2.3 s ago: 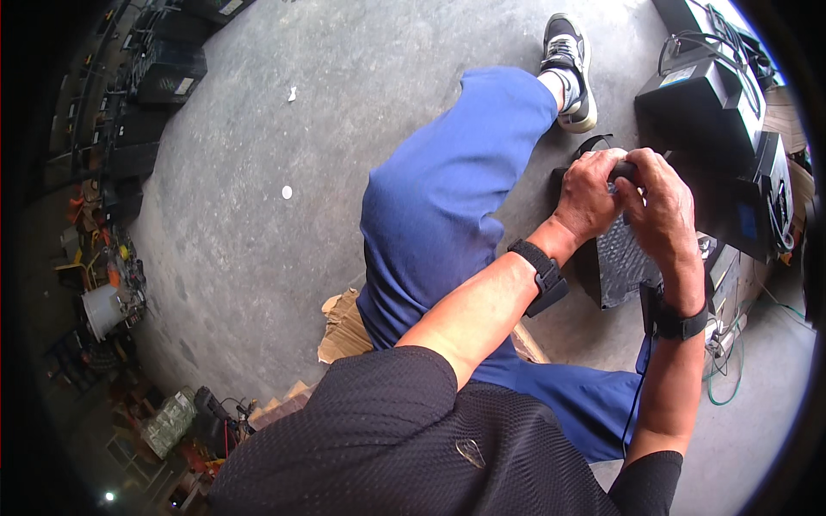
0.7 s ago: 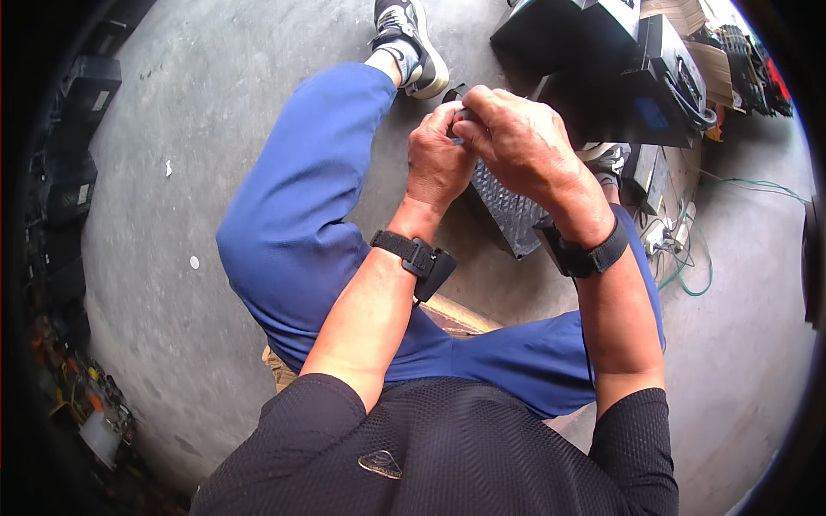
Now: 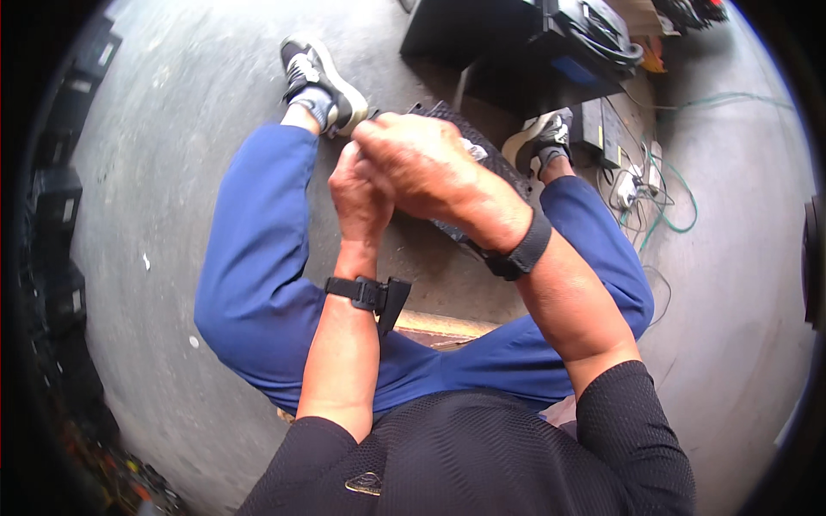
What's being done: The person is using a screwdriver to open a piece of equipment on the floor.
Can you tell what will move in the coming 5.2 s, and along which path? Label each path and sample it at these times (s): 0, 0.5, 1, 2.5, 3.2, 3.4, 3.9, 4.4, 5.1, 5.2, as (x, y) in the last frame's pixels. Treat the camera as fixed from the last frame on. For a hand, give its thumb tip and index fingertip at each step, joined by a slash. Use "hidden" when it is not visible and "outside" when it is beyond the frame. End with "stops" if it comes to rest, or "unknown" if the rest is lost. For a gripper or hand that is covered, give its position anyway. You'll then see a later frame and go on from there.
left hand: (389, 151)/(378, 141) (390, 154)/(381, 148) (399, 152)/(383, 136) (395, 163)/(382, 150) (387, 160)/(377, 147) (392, 156)/(377, 139) (382, 162)/(366, 146) (378, 158)/(366, 146) (406, 156)/(382, 138) (408, 156)/(382, 137)
right hand: (368, 170)/(367, 152) (360, 170)/(363, 149) (361, 168)/(361, 141) (364, 172)/(356, 160) (360, 172)/(361, 156) (361, 176)/(361, 155) (356, 171)/(344, 143) (356, 174)/(344, 148) (379, 164)/(364, 132) (379, 164)/(364, 130)

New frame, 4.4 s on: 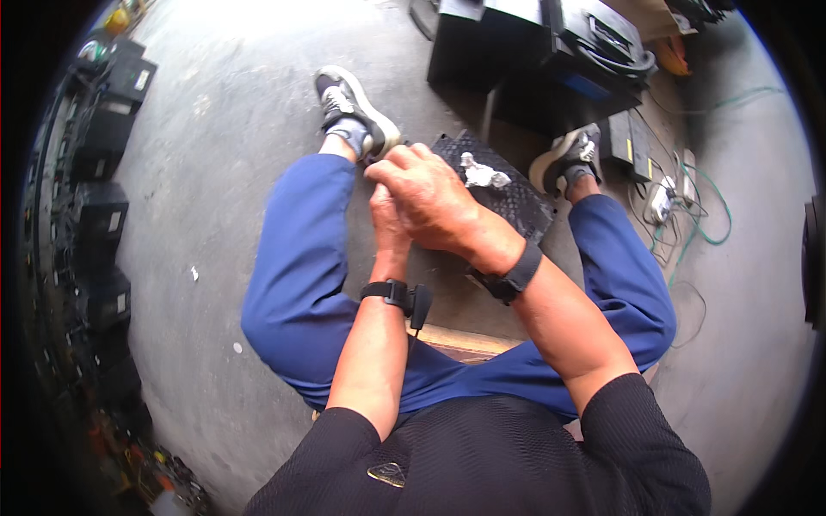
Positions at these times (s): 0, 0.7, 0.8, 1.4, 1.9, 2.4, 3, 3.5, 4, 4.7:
red and black screwdriver: hidden (413, 181) (417, 181) (414, 183) (412, 185) (403, 186) (387, 188) (374, 189) (385, 181) (392, 183)
crumpled white rag: (483, 174) (483, 174) (483, 174) (483, 174) (483, 174) (483, 174) (483, 174) (472, 171) (474, 183) (476, 191)
left hand: (413, 183)/(403, 171) (439, 181)/(416, 165) (440, 181)/(416, 163) (433, 180)/(417, 161) (433, 181)/(416, 164) (426, 184)/(412, 171) (412, 192)/(399, 175) (407, 191)/(390, 176) (396, 190)/(370, 155) (388, 192)/(402, 155)
right hand: (389, 200)/(377, 177) (410, 191)/(395, 162) (411, 191)/(395, 160) (415, 196)/(389, 160) (414, 195)/(388, 165) (402, 197)/(384, 168) (385, 200)/(371, 164) (481, 184)/(475, 161) (485, 190)/(480, 180) (485, 198)/(478, 180)

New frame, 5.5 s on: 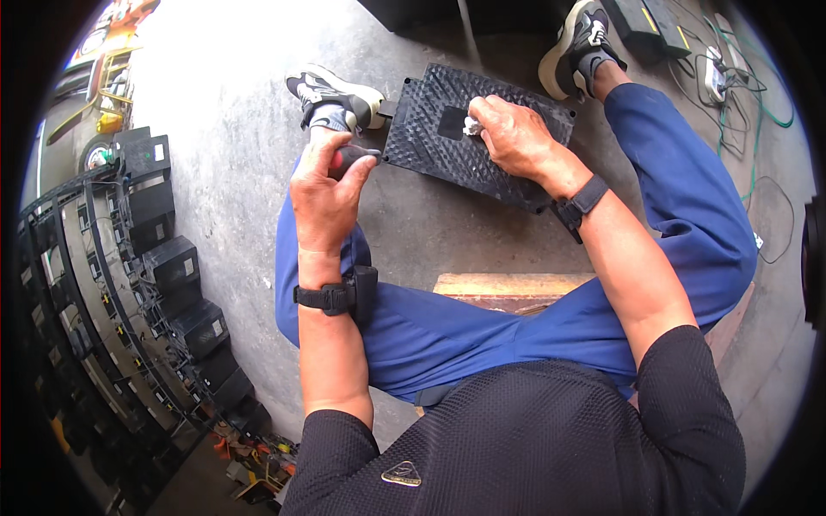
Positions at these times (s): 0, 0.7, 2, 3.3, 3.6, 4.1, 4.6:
red and black screwdriver: (354, 156) (353, 159) (353, 158) (362, 156) (367, 153) (377, 154) hidden
left hand: (371, 157)/(351, 138) (371, 162)/(354, 141) (373, 162)/(355, 137) (364, 165)/(354, 137) (385, 150)/(363, 143) (384, 162)/(382, 142) (396, 151)/(380, 142)
right hand: (487, 128)/(479, 116) (490, 127)/(477, 116) (488, 129)/(479, 114) (490, 127)/(482, 115) (495, 127)/(485, 114) (498, 126)/(486, 112) (503, 122)/(490, 109)

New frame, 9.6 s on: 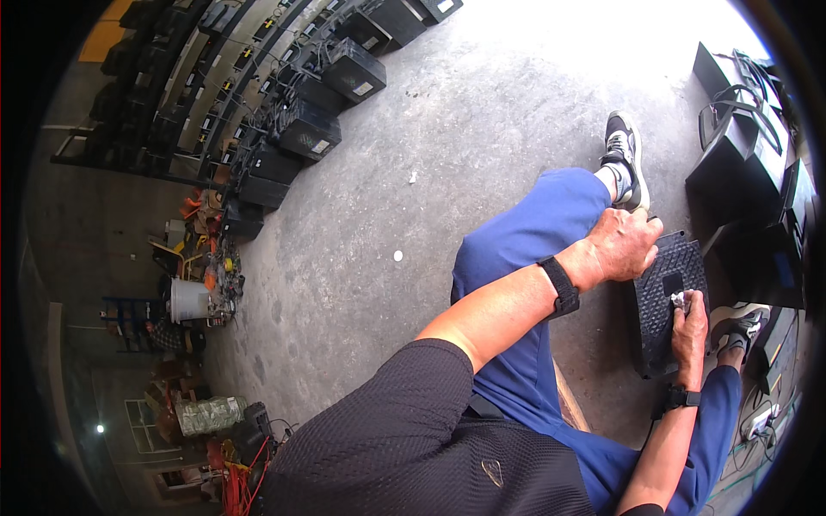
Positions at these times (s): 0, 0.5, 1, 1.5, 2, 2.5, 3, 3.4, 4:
crumpled white rag: (679, 299) (679, 298) (672, 296) (672, 295) (671, 295) (670, 294) (648, 273) (660, 313) (656, 328)
left hand: (652, 250)/(645, 232) (657, 248)/(640, 231) (656, 248)/(626, 229) (650, 244)/(647, 227) (652, 249)/(638, 223) (632, 248)/(645, 229) (638, 247)/(638, 222) (641, 246)/(654, 229) (648, 253)/(634, 217)
right hand: (681, 308)/(686, 296) (680, 307)/(686, 295) (674, 305)/(679, 293) (673, 304)/(680, 292) (672, 303)/(679, 292) (671, 304)/(679, 291) (654, 279)/(656, 274) (667, 322)/(667, 316) (660, 337)/(665, 331)

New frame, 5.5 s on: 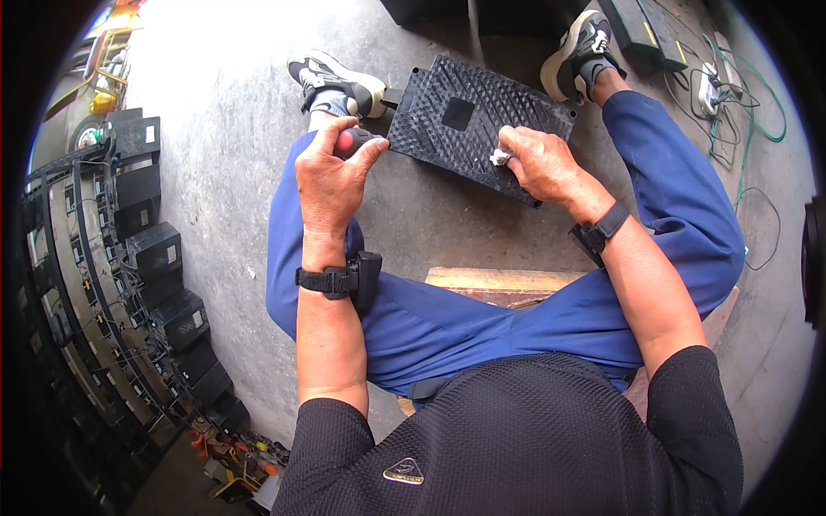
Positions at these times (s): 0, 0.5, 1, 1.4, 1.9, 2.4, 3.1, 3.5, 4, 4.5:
red and black screwdriver: (355, 141) (353, 140) (353, 140) (355, 138) (354, 137) (353, 139) (378, 124) (378, 130) (389, 122) (396, 119)
left hand: (385, 142)/(355, 122) (380, 142)/(356, 124) (379, 142)/(356, 124) (374, 142)/(358, 119) (371, 138)/(354, 116) (378, 137)/(358, 126) (392, 130)/(372, 116) (398, 120)/(376, 112) (401, 120)/(393, 112) (408, 121)/(400, 114)
right hand: (513, 157)/(510, 148) (513, 156)/(510, 147) (512, 157)/(510, 148) (513, 160)/(509, 145) (512, 158)/(510, 148) (513, 161)/(508, 147) (399, 143)/(404, 109) (372, 132)/(375, 116) (383, 130)/(378, 118) (394, 126)/(383, 111)

